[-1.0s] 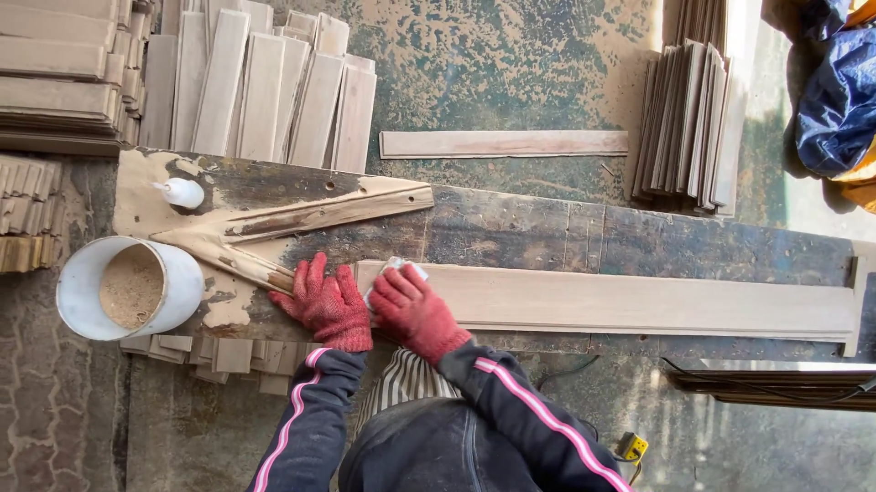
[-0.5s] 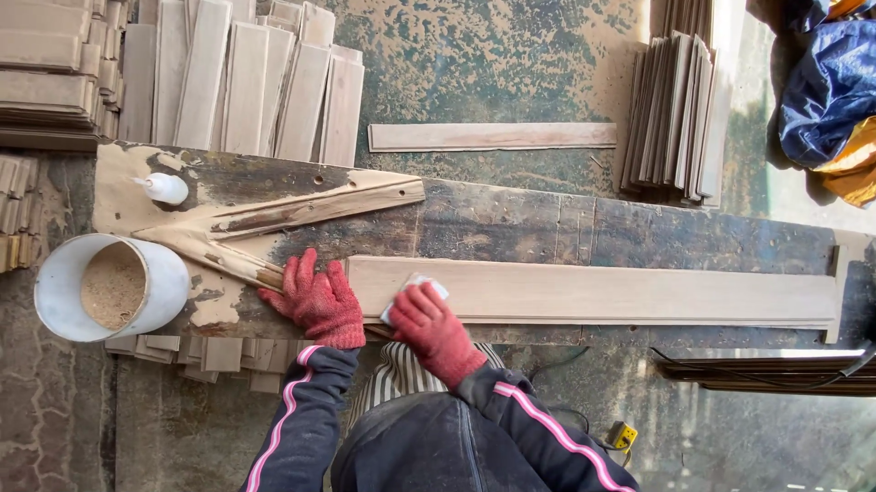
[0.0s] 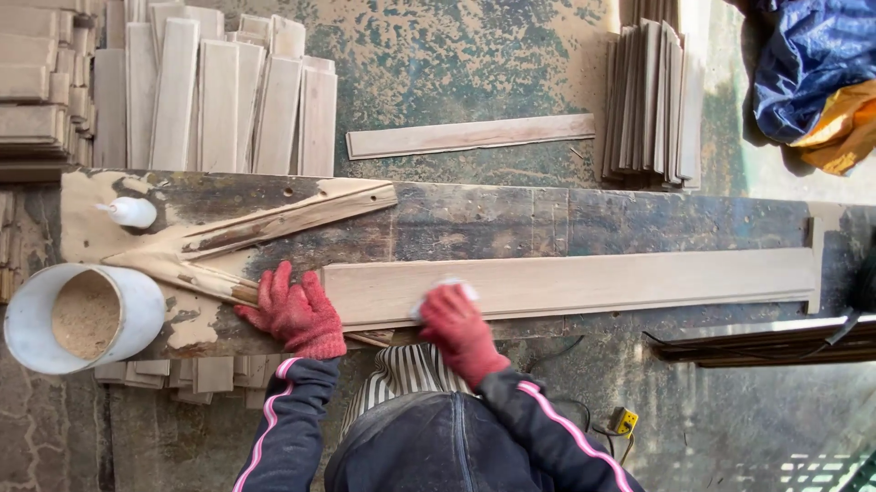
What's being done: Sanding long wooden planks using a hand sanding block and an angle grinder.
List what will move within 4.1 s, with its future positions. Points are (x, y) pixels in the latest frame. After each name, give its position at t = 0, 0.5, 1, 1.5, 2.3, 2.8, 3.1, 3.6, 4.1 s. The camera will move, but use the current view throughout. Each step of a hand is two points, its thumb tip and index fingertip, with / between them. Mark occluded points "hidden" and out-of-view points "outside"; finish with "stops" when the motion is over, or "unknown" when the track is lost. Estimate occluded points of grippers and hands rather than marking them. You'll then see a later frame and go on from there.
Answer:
small white sanding block: (443, 299) (667, 280) (731, 269) (629, 244) (604, 261) (586, 261) (634, 270) (635, 274) (647, 276)
left hand: (308, 271)/(311, 287) (335, 271)/(319, 276) (544, 268)/(519, 245) (519, 273)/(481, 266) (546, 293)/(479, 289) (552, 305)/(483, 290) (553, 306)/(486, 294) (553, 304)/(483, 295) (546, 307)/(482, 332)
right hand: (412, 327)/(417, 308) (649, 279)/(657, 268) (709, 276)/(707, 267) (626, 271)/(614, 261) (614, 294)/(591, 280) (587, 290)/(574, 280) (641, 301)/(627, 288) (644, 302)/(630, 290) (651, 303)/(643, 298)

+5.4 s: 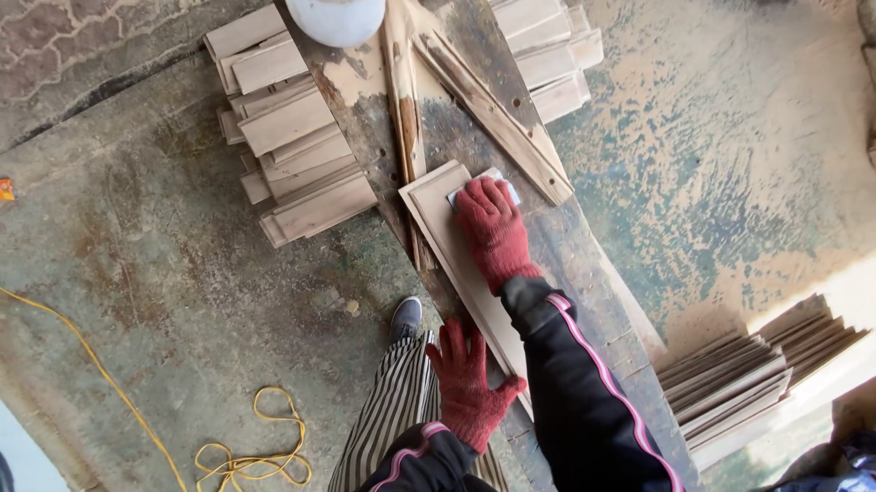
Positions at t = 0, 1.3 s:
small white sanding block: (483, 193) outside
left hand: (523, 382)/(479, 324) (551, 371)/(526, 330)
right hand: (460, 211)/(459, 197) outside

